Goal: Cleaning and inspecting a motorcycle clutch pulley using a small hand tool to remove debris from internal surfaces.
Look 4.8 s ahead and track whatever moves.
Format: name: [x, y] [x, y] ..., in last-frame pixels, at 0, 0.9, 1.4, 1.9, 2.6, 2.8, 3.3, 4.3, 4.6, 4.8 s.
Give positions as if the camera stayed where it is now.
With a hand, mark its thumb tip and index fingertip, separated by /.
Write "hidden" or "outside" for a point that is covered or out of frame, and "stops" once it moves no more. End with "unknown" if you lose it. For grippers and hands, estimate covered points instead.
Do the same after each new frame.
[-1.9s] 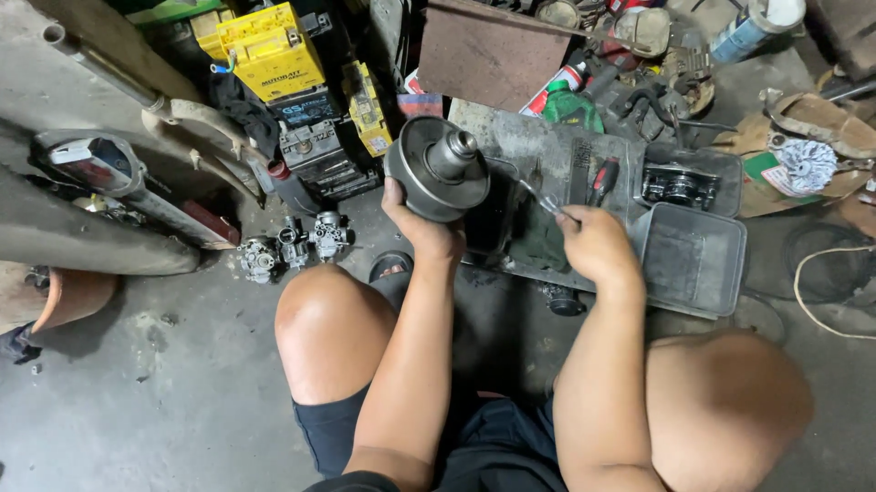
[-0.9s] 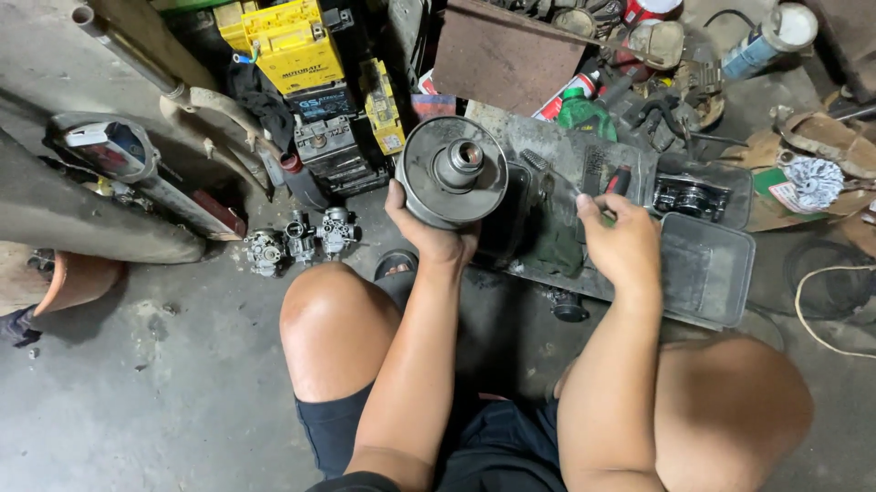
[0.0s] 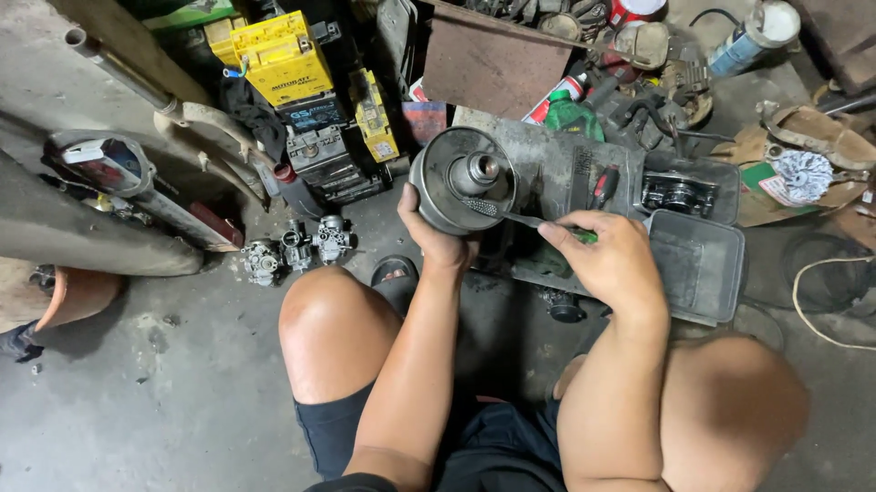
round metal clutch pulley: [464, 180] [475, 186] [457, 183] [461, 186] [476, 189] [462, 184] [459, 183] [492, 208] stops
small green-handled wire brush: [527, 220] [502, 209] [529, 221] [547, 208] [554, 201] [545, 204] [542, 196] [549, 191] [574, 200] [562, 198]
cylindrical metal sleeve collar: [474, 174] [494, 182] [469, 177] [473, 181] [489, 186] [474, 178] [471, 177] [506, 209] stops
left hand: [394, 183]/[432, 155] [410, 189]/[443, 168] [389, 185]/[427, 160] [391, 187]/[431, 161] [408, 177]/[455, 161] [396, 183]/[438, 160] [390, 185]/[431, 159] [431, 177]/[482, 176] [435, 176]/[487, 176] [440, 178]/[490, 181]
right hand: [551, 232]/[557, 237] [519, 221]/[520, 236] [555, 233]/[557, 238] [567, 218]/[570, 223] [562, 200]/[568, 209] [558, 216]/[562, 226] [559, 210]/[563, 222] [559, 200]/[569, 205] [590, 211]/[600, 209] [576, 207]/[587, 203]

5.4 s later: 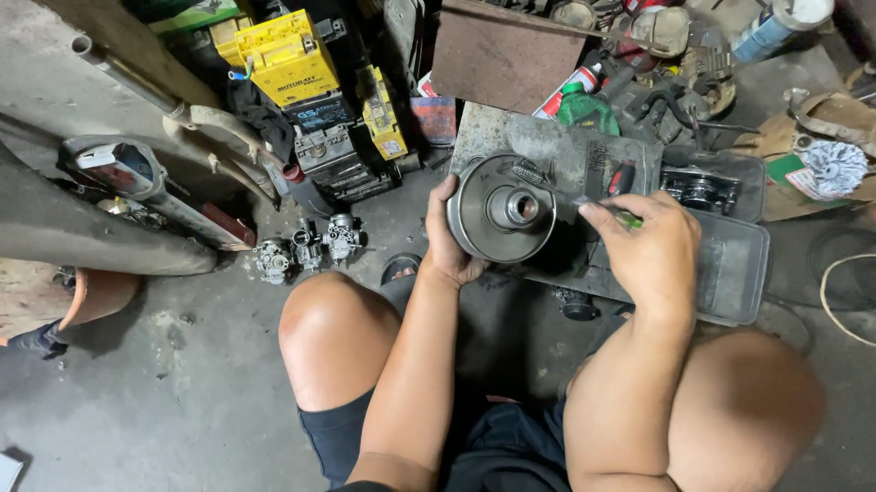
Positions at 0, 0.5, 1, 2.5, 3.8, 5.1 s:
round metal clutch pulley: [501, 208] [507, 221] [506, 226] [467, 193] [440, 179] [456, 182]
small green-handled wire brush: [575, 198] [572, 200] [568, 201] [551, 202] [532, 197] [495, 205]
cylindrical metal sleeve collar: [513, 208] [520, 224] [519, 228] [476, 188] [448, 168] [473, 169]
left hand: [447, 171]/[501, 179] [459, 177]/[503, 189] [461, 186]/[515, 190] [401, 176]/[456, 167] [373, 183]/[413, 160] [401, 188]/[435, 165]
right hand: [590, 208]/[604, 208] [585, 209]/[607, 210] [584, 210]/[604, 202] [571, 210]/[586, 211] [547, 203]/[560, 215] [520, 212]/[528, 229]

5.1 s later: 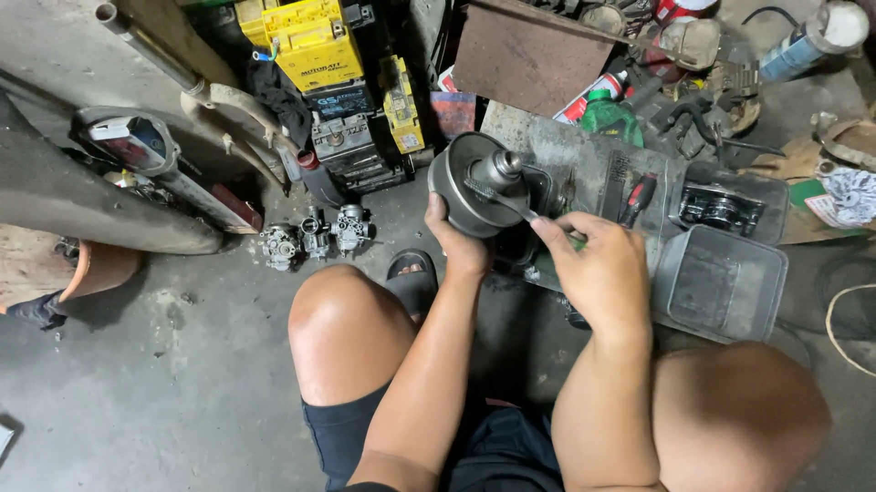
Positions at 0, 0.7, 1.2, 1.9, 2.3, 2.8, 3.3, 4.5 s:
round metal clutch pulley: [478, 184] [485, 185] [479, 184] [470, 180] [485, 182] [506, 189] [532, 208] [526, 195]
small green-handled wire brush: [521, 212] [539, 199] [531, 204] [578, 211] [539, 242] [557, 264] stops
cylindrical metal sleeve collar: [495, 172] [506, 172] [497, 168] [481, 168] [500, 173] [533, 188] hidden hidden
left hand: [422, 187]/[456, 166] [431, 177]/[460, 148] [432, 182]/[445, 147] [405, 183]/[441, 157] [425, 179]/[463, 160] [493, 189]/[482, 146] [539, 219]/[524, 151] [544, 200]/[519, 140]
right hand: [544, 221]/[550, 238] [550, 207]/[564, 217] [547, 212]/[564, 222] [602, 228]/[597, 232] [554, 247]/[562, 228] [560, 238]/[580, 216] [553, 244]/[566, 205] [529, 207]/[529, 207]

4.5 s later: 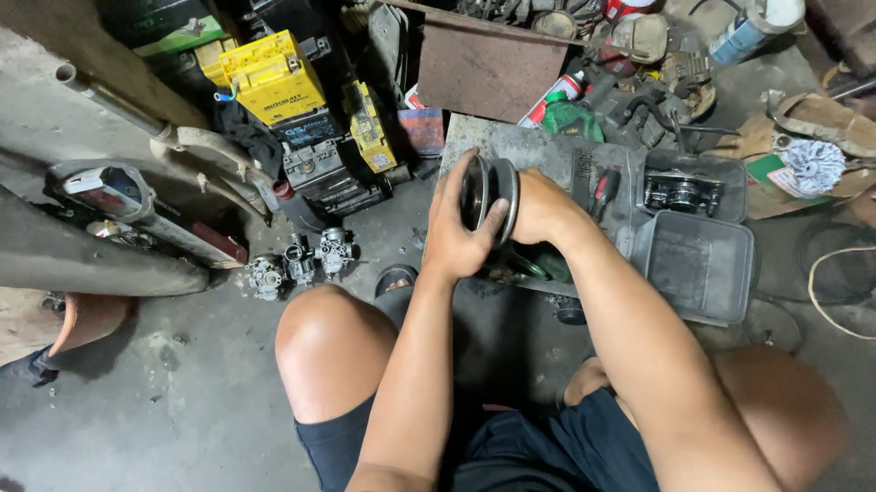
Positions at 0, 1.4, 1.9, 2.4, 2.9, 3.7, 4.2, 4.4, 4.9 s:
left hand: [505, 203]/[474, 147] [502, 187]/[458, 136] [490, 172]/[451, 138] [524, 215]/[495, 148] [504, 181]/[462, 138] [527, 221]/[500, 153] [516, 197]/[464, 134] [510, 182]/[448, 132] [507, 193]/[449, 137]
right hand: [496, 211]/[498, 210] [486, 189]/[495, 199] [509, 160]/[507, 176] [503, 223]/[506, 218] [493, 177]/[496, 191] [496, 212]/[505, 210] [494, 199]/[496, 203] [500, 184]/[505, 192] [502, 193]/[509, 192]

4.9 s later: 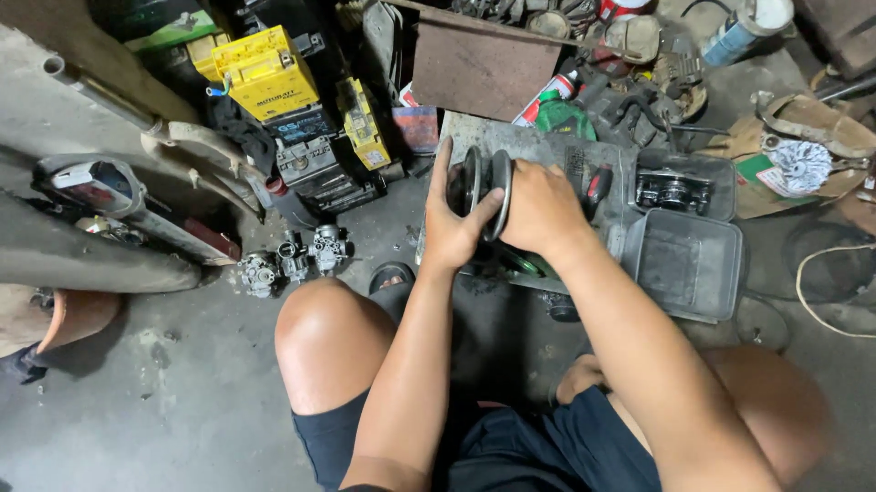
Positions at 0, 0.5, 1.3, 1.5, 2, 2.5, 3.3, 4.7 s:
round metal clutch pulley: [485, 190] [500, 197] [483, 193] [504, 211] [504, 197] [484, 192] [455, 197] [466, 194]
left hand: [503, 195]/[445, 140] [527, 210]/[486, 146] [507, 196]/[468, 145] [528, 232]/[502, 160] [528, 210]/[489, 152] [502, 176]/[465, 151] [423, 183]/[457, 177] [436, 184]/[472, 181]
right hand: [498, 195]/[505, 195] [502, 204]/[506, 204] [494, 200]/[499, 196] [503, 215]/[503, 212] [509, 193]/[510, 214] [517, 174]/[519, 182] [471, 214]/[467, 169] [481, 215]/[489, 167]

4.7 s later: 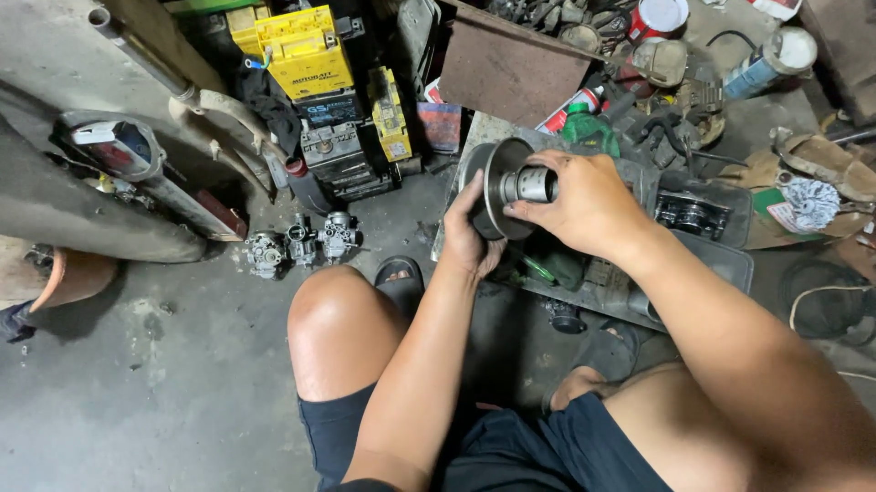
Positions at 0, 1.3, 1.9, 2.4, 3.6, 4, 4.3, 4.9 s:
round metal clutch pulley: [501, 189] [492, 185] [448, 168] [464, 183] [462, 186] [455, 187] [460, 206] [487, 185]
cylindrical metal sleeve collar: [530, 184] [537, 171] [634, 163] [572, 182] hidden hidden hidden hidden
left hand: [472, 175]/[507, 176] [480, 180]/[461, 148] [403, 157]/[436, 129] [401, 171]/[464, 157] [397, 164]/[485, 154] [396, 163]/[485, 154] [403, 176]/[479, 158] [431, 191]/[471, 163]
right hand: [514, 210]/[527, 164] [513, 158]/[527, 172] [605, 152]/[616, 138] [550, 175]/[569, 162] [515, 217]/[517, 193] [539, 181]/[532, 155] [556, 182]/[551, 163] [547, 187]/[556, 160]

